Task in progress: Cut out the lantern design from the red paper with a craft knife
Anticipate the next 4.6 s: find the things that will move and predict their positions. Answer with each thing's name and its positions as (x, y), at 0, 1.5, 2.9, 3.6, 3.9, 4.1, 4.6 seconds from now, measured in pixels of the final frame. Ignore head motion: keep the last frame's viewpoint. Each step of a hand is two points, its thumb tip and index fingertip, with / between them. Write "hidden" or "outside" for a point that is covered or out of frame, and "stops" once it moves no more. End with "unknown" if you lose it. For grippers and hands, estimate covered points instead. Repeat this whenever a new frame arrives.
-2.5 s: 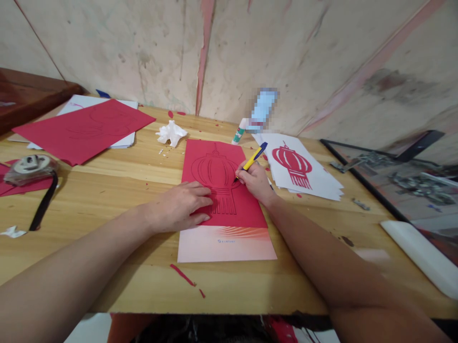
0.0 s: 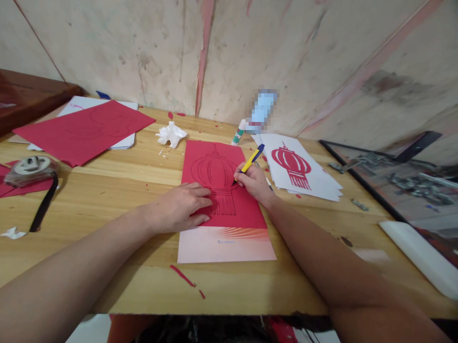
yellow and blue craft knife: (249, 163) (249, 163) (261, 158) (262, 159) (261, 159) (262, 159) (259, 157)
right hand: (235, 175)/(237, 177) (234, 176)/(237, 177) (244, 161)/(247, 163) (244, 160)/(246, 164) (243, 160)/(245, 164) stops

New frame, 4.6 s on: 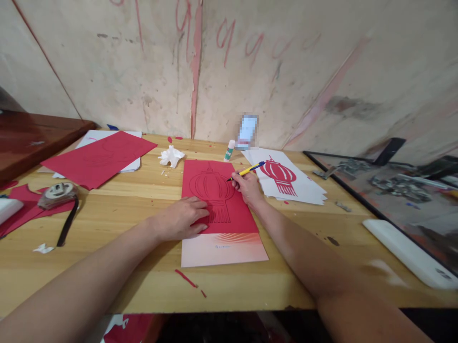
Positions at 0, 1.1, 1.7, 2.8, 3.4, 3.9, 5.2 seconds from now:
yellow and blue craft knife: (246, 171) (250, 170) (238, 164) stops

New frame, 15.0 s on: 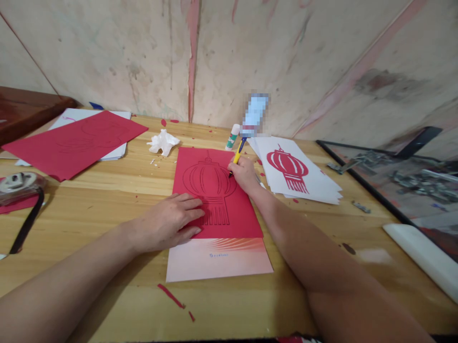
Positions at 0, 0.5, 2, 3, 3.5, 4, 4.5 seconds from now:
yellow and blue craft knife: (238, 155) (238, 155) (238, 156) (247, 152) (255, 153) (255, 157) (251, 159)
right hand: (230, 165)/(232, 168) (230, 164)/(231, 167) (229, 165)/(232, 169) (233, 159)/(236, 163) (238, 158)/(241, 160) (237, 161)/(238, 165) (236, 162)/(237, 164)

